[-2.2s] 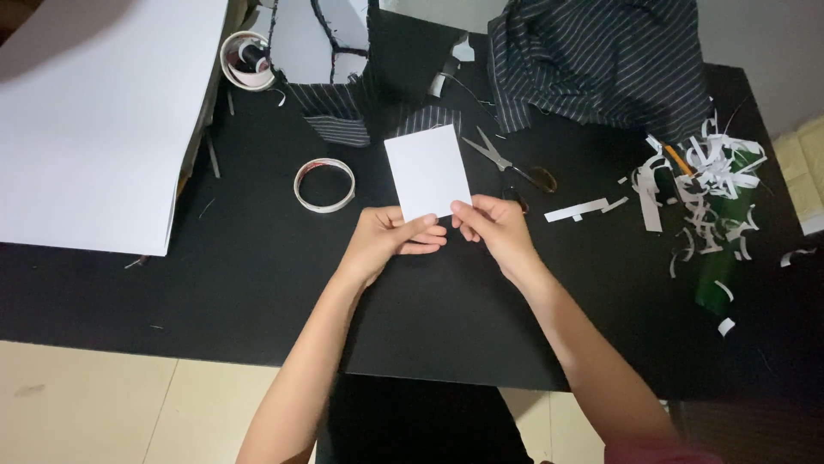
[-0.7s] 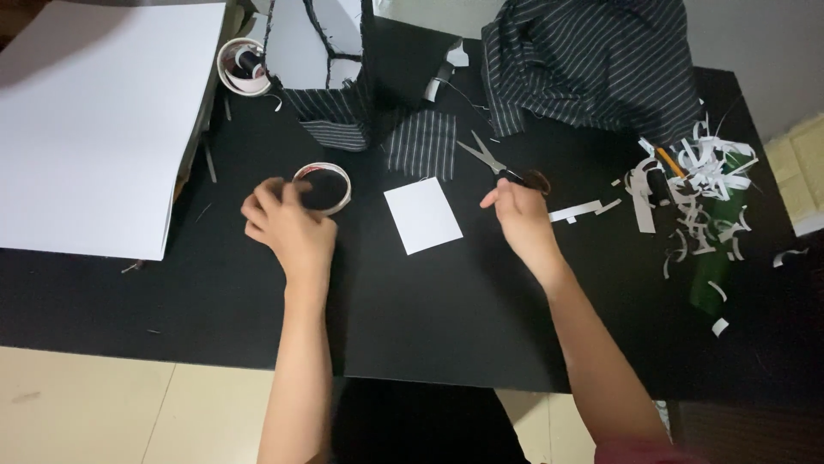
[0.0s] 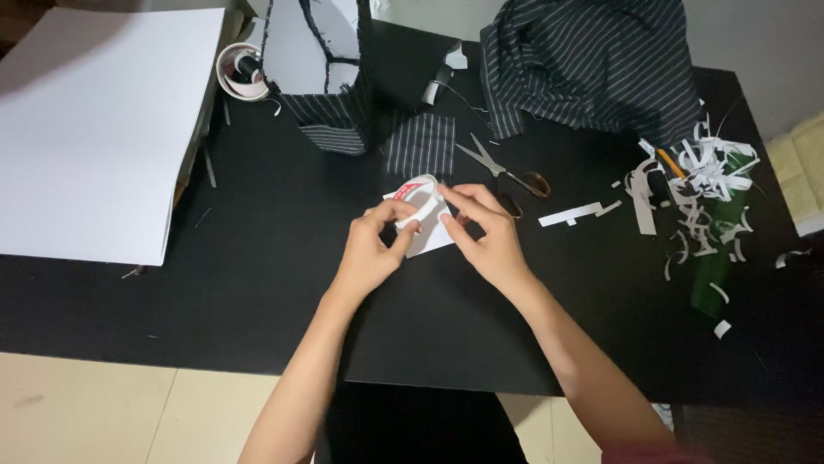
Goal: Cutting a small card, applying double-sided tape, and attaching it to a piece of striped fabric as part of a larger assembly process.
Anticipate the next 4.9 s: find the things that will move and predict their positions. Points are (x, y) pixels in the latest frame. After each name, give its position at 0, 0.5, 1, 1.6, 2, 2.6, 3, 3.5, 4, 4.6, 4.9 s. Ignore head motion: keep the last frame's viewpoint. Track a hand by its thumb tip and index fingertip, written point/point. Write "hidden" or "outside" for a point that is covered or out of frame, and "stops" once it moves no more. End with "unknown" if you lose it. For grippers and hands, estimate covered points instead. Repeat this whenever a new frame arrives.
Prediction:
thin double-sided tape roll: (416, 202) (414, 212) (404, 206) (400, 205) (396, 202) (394, 202) (385, 198) (376, 189) (369, 185) (387, 199) (388, 195)
scissors with amber handles: (501, 173) (501, 173) (501, 173) (501, 173) (501, 173) (501, 173) (501, 173) (502, 179) (484, 173) (438, 229) (436, 233)
left hand: (418, 227)/(420, 218) (421, 230)/(426, 200) (425, 223)/(427, 213) (417, 221)/(423, 208) (415, 218)/(419, 204) (410, 217)/(416, 199) (399, 209)/(403, 191) (371, 192)/(381, 178) (359, 189)/(369, 173) (384, 200)/(395, 181) (380, 202)/(378, 170)
right hand: (445, 217)/(440, 189) (437, 222)/(434, 211) (443, 220)/(437, 212) (460, 210)/(450, 189) (466, 206)/(456, 185) (466, 207)/(453, 188) (518, 179)/(530, 159) (506, 203)/(527, 195) (466, 205)/(484, 197) (422, 256)/(455, 259) (422, 262)/(458, 266)

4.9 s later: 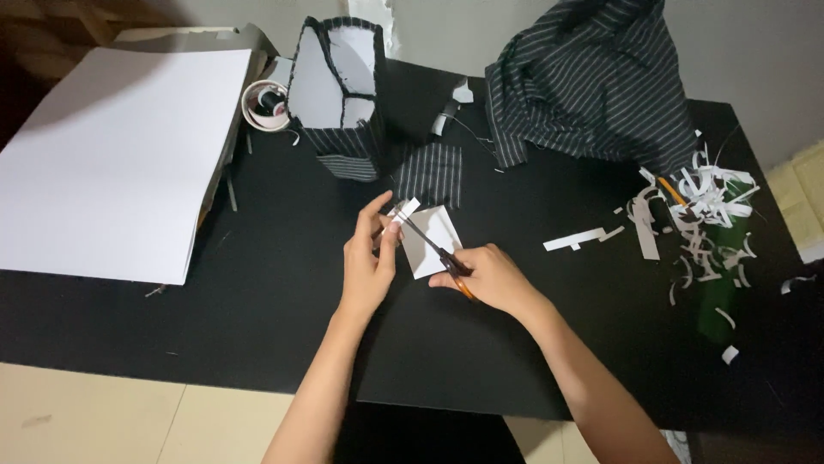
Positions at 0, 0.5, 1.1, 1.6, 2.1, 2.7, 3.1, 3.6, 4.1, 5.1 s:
thin double-sided tape roll: (398, 219) (396, 217) (409, 220) (407, 222) (407, 221) (345, 224) stops
scissors with amber handles: (443, 255) (474, 247) (453, 251) (450, 256) (445, 245) (445, 249) (443, 250) (445, 257) (446, 256) (441, 263)
small piece of white tape: hidden hidden hidden hidden hidden (415, 237) (416, 239) (413, 251) (412, 241) (385, 215)
left hand: (390, 225)/(389, 195) (388, 224)/(381, 193) (404, 228)/(394, 194) (409, 231)/(398, 195) (408, 229)/(397, 196) (392, 225)/(395, 230) (413, 248)/(413, 244) (396, 232)/(400, 231) (408, 250)/(408, 246) (381, 218)/(380, 218)
right hand: (430, 283)/(464, 287) (452, 264)/(481, 273) (434, 280)/(471, 276) (436, 280)/(467, 290) (433, 277)/(469, 271) (455, 271)/(469, 240) (473, 270)/(467, 237) (464, 275)/(465, 243) (462, 274)/(464, 244) (420, 287)/(447, 293)

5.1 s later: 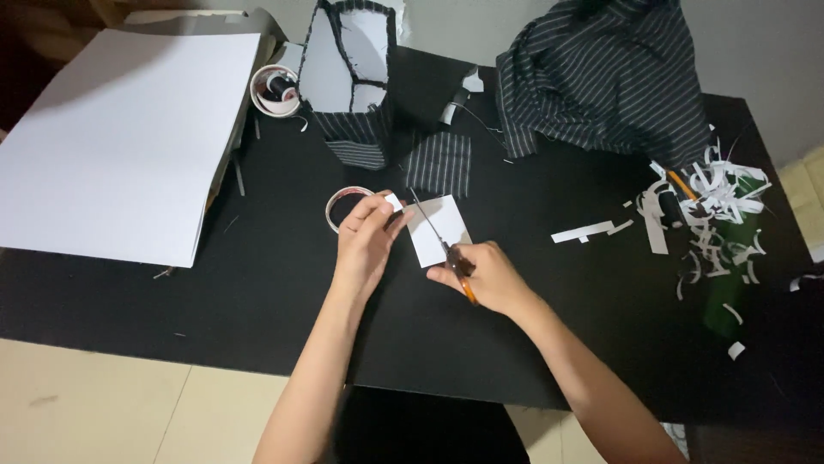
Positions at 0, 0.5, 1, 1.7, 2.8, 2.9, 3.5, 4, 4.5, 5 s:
scissors with amber handles: (448, 251) (435, 256) (434, 259) (440, 249) (494, 185) (495, 200) stops
small piece of white tape: (394, 202) (403, 206) (403, 206) (412, 201) (422, 229) (429, 234) (459, 226) (465, 219) (468, 235) (458, 249)
left hand: (389, 205)/(388, 205) (398, 209)/(403, 206) (397, 208)/(400, 205) (397, 211)/(400, 210) (412, 223)/(416, 231) (424, 224)/(427, 234) (430, 230)/(437, 237) (440, 238)/(442, 249) (420, 225)/(396, 204) (439, 253)/(426, 218)
right hand: (427, 275)/(453, 282) (416, 278)/(442, 293) (415, 278)/(445, 300) (421, 277)/(456, 280) (501, 212)/(523, 189) (501, 215)/(517, 196) (469, 224)/(457, 219) (471, 221)/(463, 219) (475, 232)/(469, 236) (462, 252)/(462, 254)

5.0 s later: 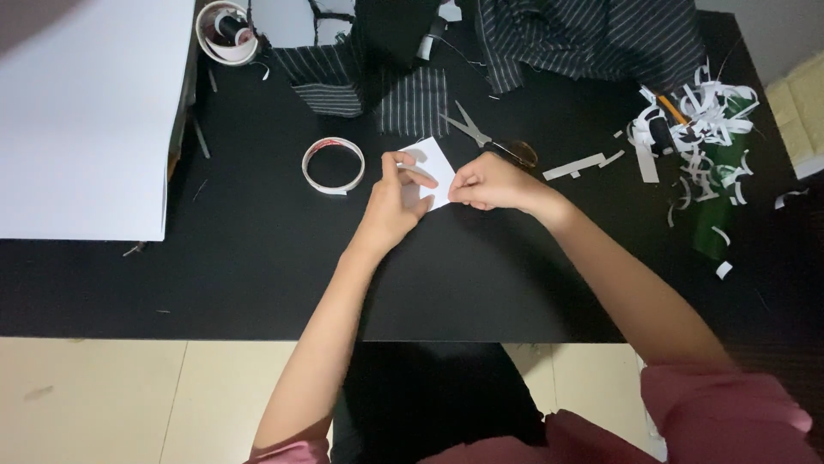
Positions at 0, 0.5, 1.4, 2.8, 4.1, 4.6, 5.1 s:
left hand: (431, 202)/(415, 164) (431, 201)/(413, 165) (440, 204)/(414, 163) (427, 166)/(453, 181) (440, 199)/(451, 194) (436, 203)/(450, 200) (434, 203)/(444, 202)
right hand: (454, 198)/(455, 200) (453, 198)/(453, 199) (449, 201)/(455, 203) (460, 177)/(460, 176) (477, 167)/(464, 189) (477, 166)/(465, 189) (465, 164)/(471, 169)

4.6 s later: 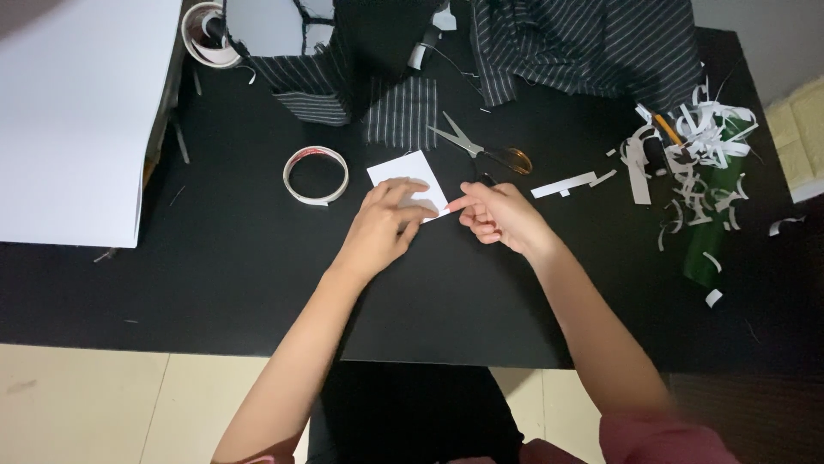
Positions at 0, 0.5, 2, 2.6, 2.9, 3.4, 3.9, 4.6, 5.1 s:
small white card: (409, 183) (407, 182) (414, 200) (416, 214) (422, 222) (423, 220) (408, 193) (423, 233) (431, 205)
left hand: (419, 222)/(433, 219) (418, 221)/(427, 220) (414, 208)/(376, 166) (419, 225)/(392, 189) (422, 235)/(398, 180) (425, 211)/(391, 156) (407, 192)/(399, 192) (419, 204)/(422, 204) (431, 202)/(435, 188)
right hand: (462, 185)/(450, 208) (450, 183)/(457, 187) (455, 189)/(453, 192) (433, 218)/(440, 193) (441, 197)/(433, 173) (443, 186)/(439, 178) (513, 143)/(506, 141) (443, 187)/(432, 187) (432, 188)/(433, 188)

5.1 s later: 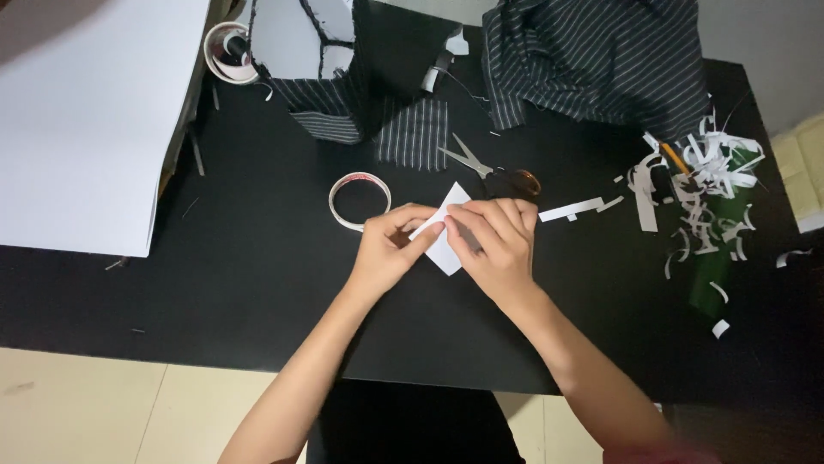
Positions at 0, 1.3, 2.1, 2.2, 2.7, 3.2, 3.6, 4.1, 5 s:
small white card: (445, 229) (450, 240) (454, 247) (459, 246) (452, 239) (465, 215) (477, 224) (431, 159) (426, 179)
left hand: (446, 227)/(450, 213) (443, 228)/(451, 226) (437, 219)/(433, 222) (437, 222)/(438, 222) (434, 226)/(435, 224) (442, 233)/(437, 241) (442, 230)/(440, 235) (434, 223)/(432, 220) (442, 230)/(444, 229)
right hand: (448, 213)/(448, 214) (449, 221)/(444, 218) (459, 215)/(458, 216) (461, 213)/(460, 214) (443, 227)/(444, 230) (475, 211)/(456, 222) (466, 209)/(444, 208) (446, 221)/(445, 218) (450, 222)/(450, 224)

